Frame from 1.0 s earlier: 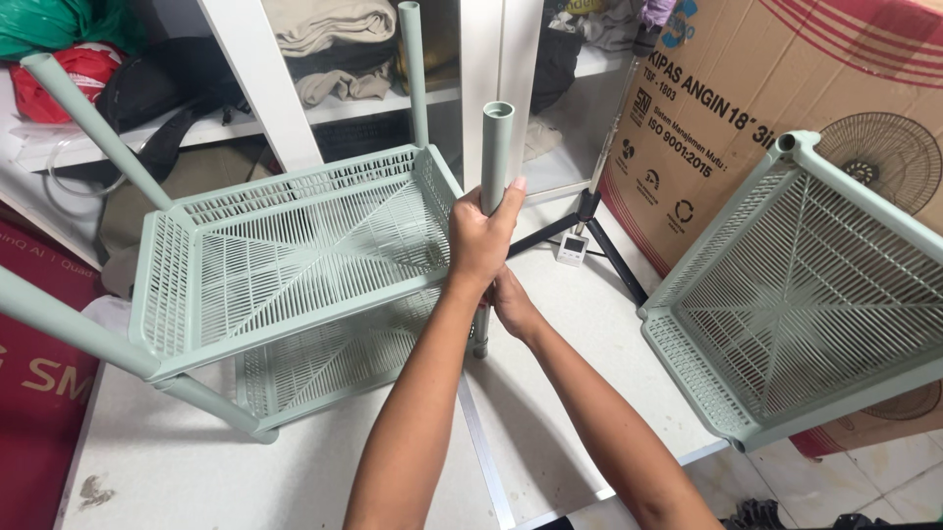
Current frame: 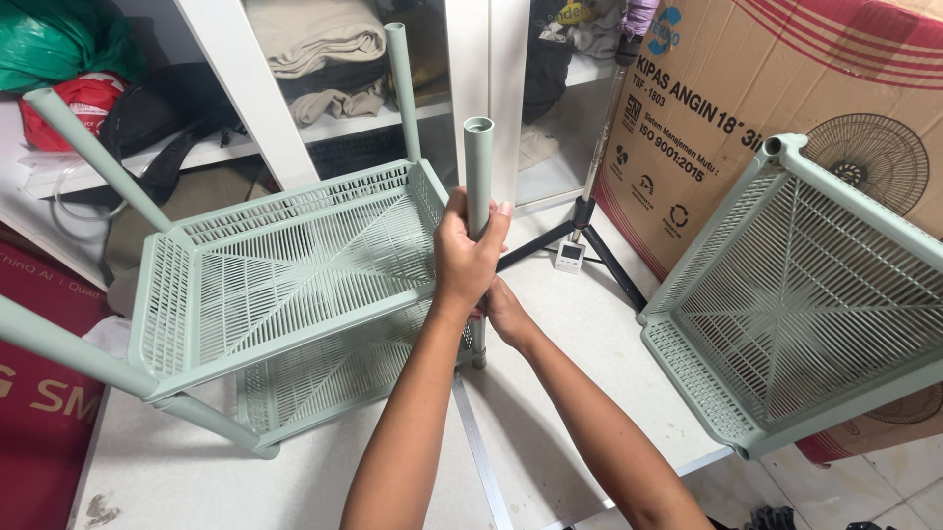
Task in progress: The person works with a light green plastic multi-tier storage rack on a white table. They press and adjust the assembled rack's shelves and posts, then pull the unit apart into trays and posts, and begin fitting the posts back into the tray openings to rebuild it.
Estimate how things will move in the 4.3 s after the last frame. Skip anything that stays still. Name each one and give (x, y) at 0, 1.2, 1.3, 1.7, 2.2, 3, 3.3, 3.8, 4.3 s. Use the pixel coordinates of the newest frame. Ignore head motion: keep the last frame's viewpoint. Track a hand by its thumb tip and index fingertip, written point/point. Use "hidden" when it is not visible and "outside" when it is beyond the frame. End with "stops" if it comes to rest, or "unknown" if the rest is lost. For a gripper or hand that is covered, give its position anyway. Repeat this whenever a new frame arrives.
right hand: (488, 261)/(458, 279) (493, 265)/(458, 279) (476, 268)/(460, 265) (458, 289)/(453, 266) (484, 254)/(460, 296) (479, 261)/(454, 272) (491, 267)/(456, 283) (463, 283)/(454, 262) (487, 259)/(452, 272)

